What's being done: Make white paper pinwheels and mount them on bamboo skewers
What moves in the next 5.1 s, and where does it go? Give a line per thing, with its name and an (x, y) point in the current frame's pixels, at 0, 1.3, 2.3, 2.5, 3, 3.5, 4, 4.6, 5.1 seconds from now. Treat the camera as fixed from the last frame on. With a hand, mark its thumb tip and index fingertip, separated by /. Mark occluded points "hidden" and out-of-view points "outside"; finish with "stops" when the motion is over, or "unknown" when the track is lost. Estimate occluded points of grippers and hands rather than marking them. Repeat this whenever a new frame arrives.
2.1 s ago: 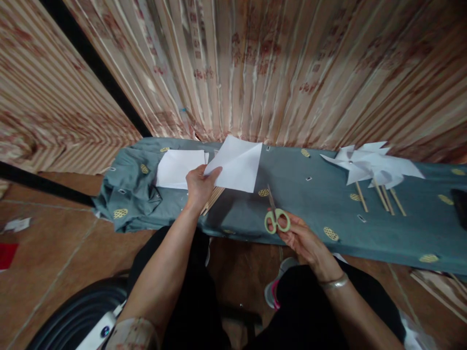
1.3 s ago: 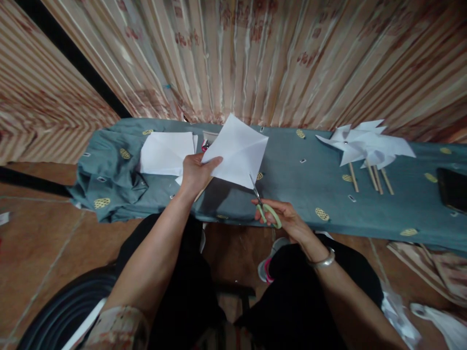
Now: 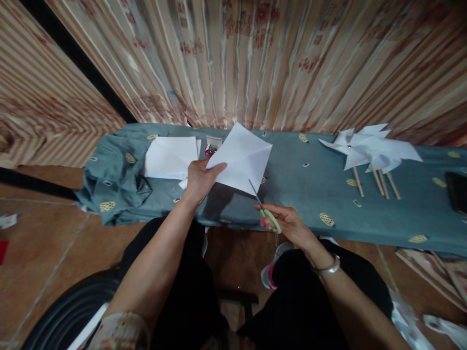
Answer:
creased white paper square: (242, 158) (248, 165) (250, 167) (251, 167) (251, 168) (251, 168) (254, 169) (254, 169) (251, 166)
left hand: (227, 165)/(224, 164) (233, 171)/(229, 175) (235, 173)/(232, 174) (236, 173)/(232, 175) (235, 173)/(232, 174) (237, 173)/(233, 177) (239, 175)/(234, 180) (239, 175)/(233, 182) (235, 172)/(231, 179)
right hand: (261, 221)/(254, 208) (259, 218)/(253, 207) (259, 217)/(259, 207) (259, 217)/(260, 211) (259, 216)/(261, 209) (263, 215)/(263, 214) (263, 213)/(266, 214) (261, 213)/(265, 212) (263, 214)/(258, 211)

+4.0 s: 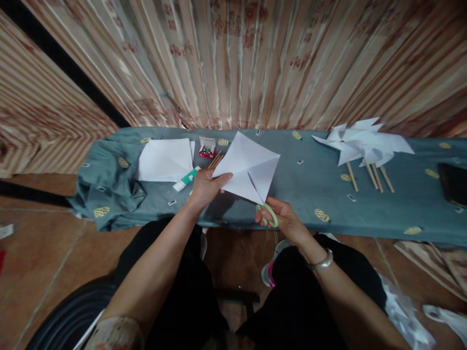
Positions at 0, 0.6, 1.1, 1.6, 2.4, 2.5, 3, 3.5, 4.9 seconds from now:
creased white paper square: (247, 168) (246, 168) (244, 165) (243, 180) (270, 169) (268, 164) (240, 156) (218, 144) (237, 149)
scissors with light green handles: (263, 204) (262, 203) (262, 204) (314, 186) (303, 172) (297, 171) (274, 171) (257, 206) (256, 201)
left hand: (232, 175)/(228, 180) (232, 175)/(226, 182) (228, 173)/(225, 179) (228, 182)/(224, 184) (247, 184)/(238, 160) (264, 202)/(243, 164) (237, 170)/(234, 164) (226, 158)/(215, 146) (238, 166)/(233, 162)
right hand: (256, 212)/(260, 213) (255, 213)/(259, 211) (256, 213)/(253, 210) (298, 195)/(300, 182) (288, 176)/(291, 170) (283, 173)/(286, 167) (262, 176)/(263, 170) (249, 219)/(248, 205) (249, 210)/(246, 208)

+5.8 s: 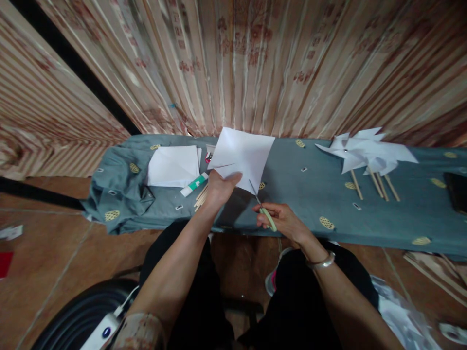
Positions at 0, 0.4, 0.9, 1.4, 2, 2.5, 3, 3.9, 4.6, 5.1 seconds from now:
creased white paper square: (242, 158) (242, 158) (248, 163) (248, 163) (251, 165) (256, 168) (256, 168) (256, 168) (242, 167) (264, 201)
scissors with light green handles: (262, 207) (261, 207) (262, 206) (262, 206) (264, 205) (264, 204) (264, 204) (265, 203) (298, 205) (299, 190)
left hand: (242, 173)/(237, 168) (241, 172)/(237, 169) (246, 177)/(241, 170) (245, 176)/(239, 164) (248, 180)/(243, 169) (252, 181)/(246, 169) (252, 181)/(245, 169) (254, 182)/(247, 175) (239, 179)/(232, 166) (249, 205)/(251, 205)
right hand: (255, 219)/(252, 214) (254, 218)/(252, 214) (255, 215)/(252, 211) (254, 216)/(251, 211) (256, 215)/(253, 211) (255, 213)/(259, 216) (256, 212)/(260, 216) (255, 211)/(261, 215) (291, 211)/(285, 208) (288, 199)/(286, 192)

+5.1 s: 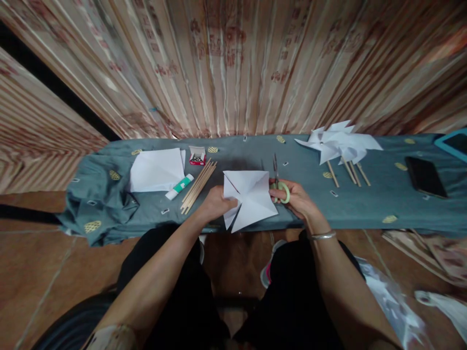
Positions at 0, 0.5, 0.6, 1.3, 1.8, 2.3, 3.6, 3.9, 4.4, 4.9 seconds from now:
creased white paper square: (247, 197) (255, 181) (259, 172) (223, 155) (234, 157) (233, 156) (233, 158) (232, 158) (237, 161) (237, 161)
scissors with light green handles: (278, 184) (290, 175) (293, 172) (261, 205) stops
left hand: (234, 203)/(237, 202) (231, 177)/(238, 176) (237, 181)/(239, 173) (211, 158)/(209, 156) (221, 161)/(220, 156) (220, 160)/(220, 157) (221, 161)/(219, 158) (219, 162)/(219, 158) (224, 164)/(223, 158) (225, 164)/(223, 158)
right hand: (268, 193)/(268, 187) (275, 179)/(278, 176) (278, 174)/(283, 173) (258, 214)/(251, 208) (253, 212)/(247, 212) stops

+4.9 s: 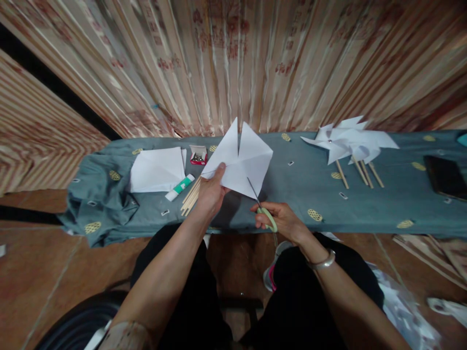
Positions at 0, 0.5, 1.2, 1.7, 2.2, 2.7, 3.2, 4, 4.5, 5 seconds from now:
creased white paper square: (239, 161) (244, 164) (246, 166) (245, 166) (248, 168) (247, 168) (248, 169) (238, 171) (261, 208) (274, 171)
scissors with light green handles: (261, 207) (262, 206) (263, 205) (263, 205) (265, 206) (264, 206) (264, 206) (312, 209) (307, 199) (325, 174)
left hand: (226, 164)/(225, 158) (229, 167)/(228, 161) (232, 168)/(229, 162) (233, 169)/(230, 163) (234, 170)/(231, 162) (233, 170)/(230, 163) (235, 170)/(232, 163) (226, 173)/(223, 166) (251, 197)/(247, 194) (257, 194)/(258, 181)
right hand: (252, 218)/(250, 214) (252, 219)/(251, 212) (253, 217)/(253, 212) (254, 216)/(254, 213) (254, 216)/(256, 217) (253, 215)/(256, 217) (253, 214)/(257, 218) (312, 216)/(292, 211) (290, 214)/(292, 201) (298, 176)/(303, 171)

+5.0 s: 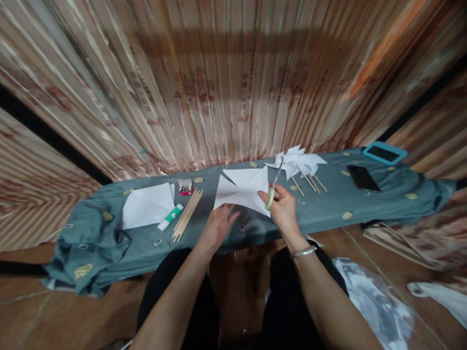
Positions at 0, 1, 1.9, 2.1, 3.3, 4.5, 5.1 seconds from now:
creased white paper square: (243, 191) (201, 190) (205, 190) (204, 189) (205, 190) (211, 192) (211, 192)
scissors with light green handles: (274, 188) (238, 234) (232, 233) stops
left hand: (228, 206)/(231, 199) (192, 193)/(189, 189) (195, 195)/(196, 188) (194, 195)/(196, 188) (195, 195)/(195, 188) (200, 197)/(200, 189) (199, 198)/(200, 189)
right hand: (256, 191)/(263, 188) (232, 242)/(232, 243) (225, 239)/(225, 244) (224, 239)/(226, 245) (223, 244)/(227, 245) (223, 239)/(226, 243) (222, 240)/(226, 241)

